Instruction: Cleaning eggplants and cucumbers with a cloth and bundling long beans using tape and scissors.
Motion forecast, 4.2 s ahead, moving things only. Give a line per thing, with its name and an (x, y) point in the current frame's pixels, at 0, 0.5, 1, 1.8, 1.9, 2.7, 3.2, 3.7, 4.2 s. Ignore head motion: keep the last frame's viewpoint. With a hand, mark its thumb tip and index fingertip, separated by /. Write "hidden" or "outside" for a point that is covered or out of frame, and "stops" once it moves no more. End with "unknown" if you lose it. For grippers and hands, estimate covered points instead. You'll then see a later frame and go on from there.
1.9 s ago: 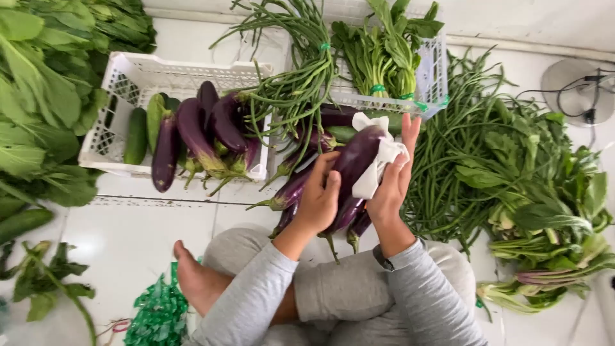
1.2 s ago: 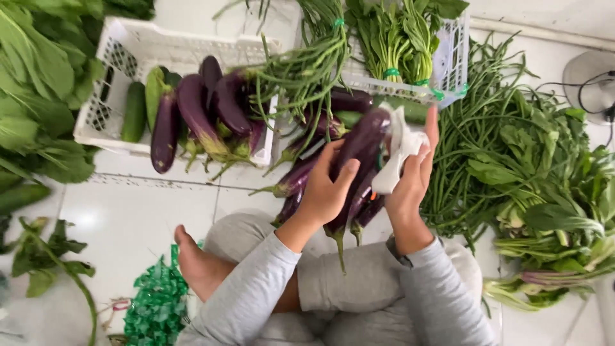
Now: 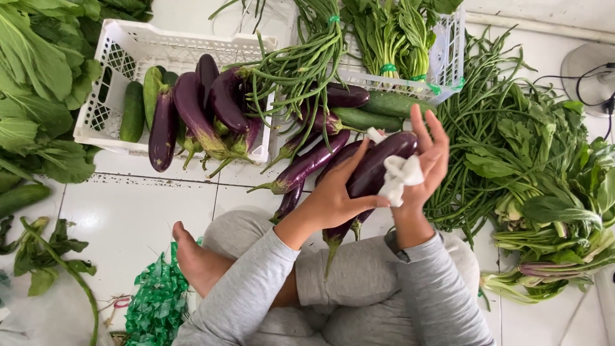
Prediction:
large purple eggplant: (369, 179) (225, 90) (203, 94) stops
white cloth: (400, 176) (415, 144) (436, 138) (343, 167) (334, 174) (344, 178) stops
left hand: (390, 209)/(371, 138) (246, 99)/(187, 62) (233, 111)/(211, 87) (345, 183)/(351, 163) (338, 195)/(342, 178) (346, 188)/(349, 174) stops
right hand: (442, 153)/(435, 115) (463, 129)/(443, 117) (484, 127)/(461, 113) (356, 145)/(354, 144) (365, 157)/(364, 160) (387, 170)/(390, 179) (400, 150)/(403, 150) (430, 135)/(461, 136) (423, 139)/(439, 153)

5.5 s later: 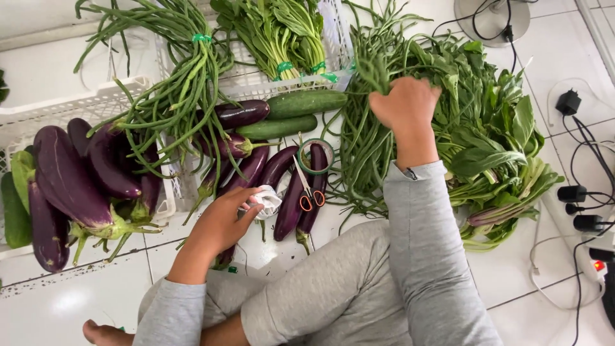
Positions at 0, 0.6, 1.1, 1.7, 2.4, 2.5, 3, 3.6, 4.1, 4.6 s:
bunch of long beans: (379, 85) (409, 58) (392, 76) (422, 83) (358, 151) (359, 153) (353, 177) (322, 182) (287, 172) (256, 171)
left hand: (260, 210)/(263, 189) (259, 207)/(262, 189) (251, 204)/(256, 187) (292, 191)/(286, 163) (366, 201)/(329, 157) (354, 196)/(321, 168) (352, 222)/(319, 219) (309, 225)/(301, 239) (283, 202)/(275, 232) (261, 197)/(255, 222)
right hand: (382, 98)/(387, 111) (406, 70)/(402, 74) (395, 71)/(381, 80) (418, 72)/(394, 67) (338, 147)/(337, 134) (341, 144)/(336, 134) (378, 119)/(347, 114) (369, 135)/(334, 132) (329, 133)/(296, 137) (303, 155)/(293, 164)

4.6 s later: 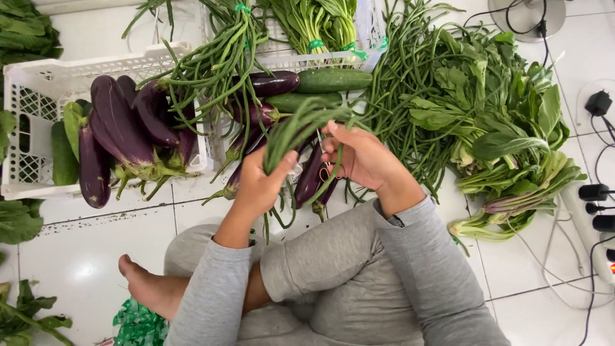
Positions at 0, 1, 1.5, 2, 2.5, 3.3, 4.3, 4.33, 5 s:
bunch of long beans: (291, 130) (269, 128) (327, 160) (319, 139) (269, 132) (243, 134) (247, 145) stops
green tape roll: (339, 132) (339, 132) (339, 132) (339, 132) (339, 132) (323, 140) (288, 149) (288, 149) (284, 153)
left hand: (295, 152)/(287, 174) (278, 148)/(276, 166) (316, 186)/(326, 171) (313, 190)/(322, 186) (285, 148)/(285, 153) (261, 134)/(262, 148) (269, 149)/(265, 143) (268, 149)/(265, 143) (254, 143)/(258, 145)
right hand: (334, 121)/(323, 130) (300, 140)/(274, 170) (366, 96)/(334, 92) (295, 150)/(295, 143) (333, 83)/(317, 85) (329, 146)/(325, 150) (289, 161)/(288, 160) (288, 161)/(287, 160) (279, 159)/(278, 160)

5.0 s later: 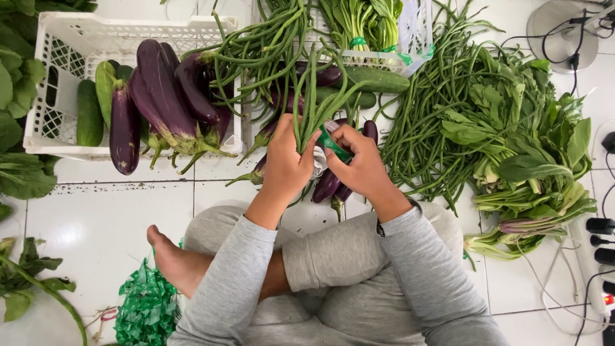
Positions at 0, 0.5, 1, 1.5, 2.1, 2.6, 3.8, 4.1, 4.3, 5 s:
bunch of long beans: (307, 128) (309, 128) (308, 126) (311, 126) (309, 119) (334, 125) (333, 131) (334, 127) (327, 128) (326, 120)
green tape roll: (335, 143) (335, 143) (332, 145) (333, 147) (344, 152) (341, 157) (346, 158) (348, 151) (345, 152) (337, 148)
left hand: (317, 128)/(318, 131) (317, 128)/(319, 135) (313, 130)/(317, 129) (316, 133)/(317, 134) (312, 131)/(303, 127) (313, 143)/(315, 134) (322, 152)/(323, 137) (316, 140)/(323, 132) (318, 135)/(330, 137) (308, 127)/(324, 133)
right hand: (330, 148)/(329, 149) (329, 146)/(328, 124) (328, 144)/(317, 139) (327, 140)/(317, 138) (329, 142)/(329, 146) (328, 147)/(324, 151) (331, 146)/(333, 150) (330, 141)/(331, 141) (334, 141)/(333, 135) (330, 149)/(331, 128)

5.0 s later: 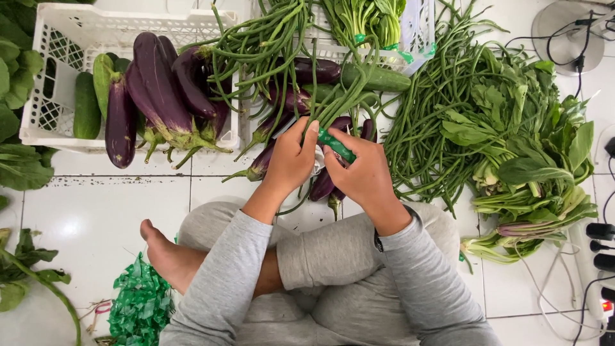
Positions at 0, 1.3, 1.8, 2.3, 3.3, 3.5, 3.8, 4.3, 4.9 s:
bunch of long beans: (327, 117) (333, 127) (338, 127) (341, 127) (345, 130) (347, 130) (340, 137) stops
green tape roll: (337, 146) (328, 147) (313, 130) (315, 130) (326, 129) (323, 131) (318, 131) (306, 123) (302, 121)
left hand: (308, 124)/(324, 131) (316, 132)/(319, 106) (316, 144)/(329, 104) (324, 149)/(325, 106) (330, 159)/(329, 120) (329, 146)/(318, 123) (326, 133)/(329, 137) (314, 132)/(319, 131) (315, 130)/(316, 124)
right hand: (330, 147)/(332, 125) (336, 142)/(331, 138) (334, 141)/(335, 141) (335, 141)/(336, 145) (337, 128)/(331, 135) (342, 128)/(333, 135) (337, 134)/(327, 136) (336, 133)/(327, 130) (336, 134)/(332, 123)

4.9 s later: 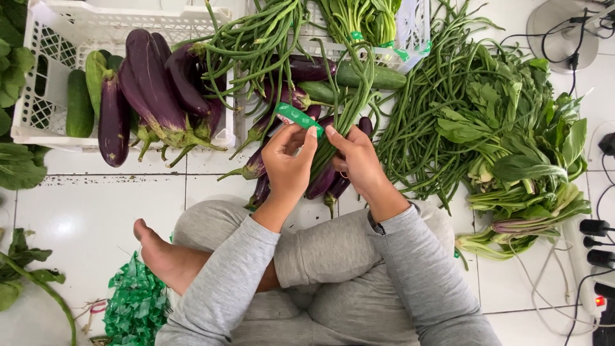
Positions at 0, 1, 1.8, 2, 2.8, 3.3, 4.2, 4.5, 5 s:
bunch of long beans: (338, 133) (344, 126) (344, 129) (337, 136) (311, 117) (314, 121) stops
green tape roll: (299, 119) (323, 138) (350, 157) (352, 158) (329, 137) (343, 136) stops
left hand: (312, 128)/(314, 122) (347, 155)/(346, 153) (353, 190)/(347, 169) (323, 163)/(314, 131) (302, 136)/(310, 139) (308, 141)/(314, 139) (310, 138)/(307, 123) (319, 146)/(307, 122) (309, 135)/(311, 140)
right hand: (333, 132)/(330, 121) (329, 129)/(337, 147) (332, 118)/(341, 141) (331, 122)/(349, 142) (331, 152)/(343, 146) (357, 133)/(353, 150) stops

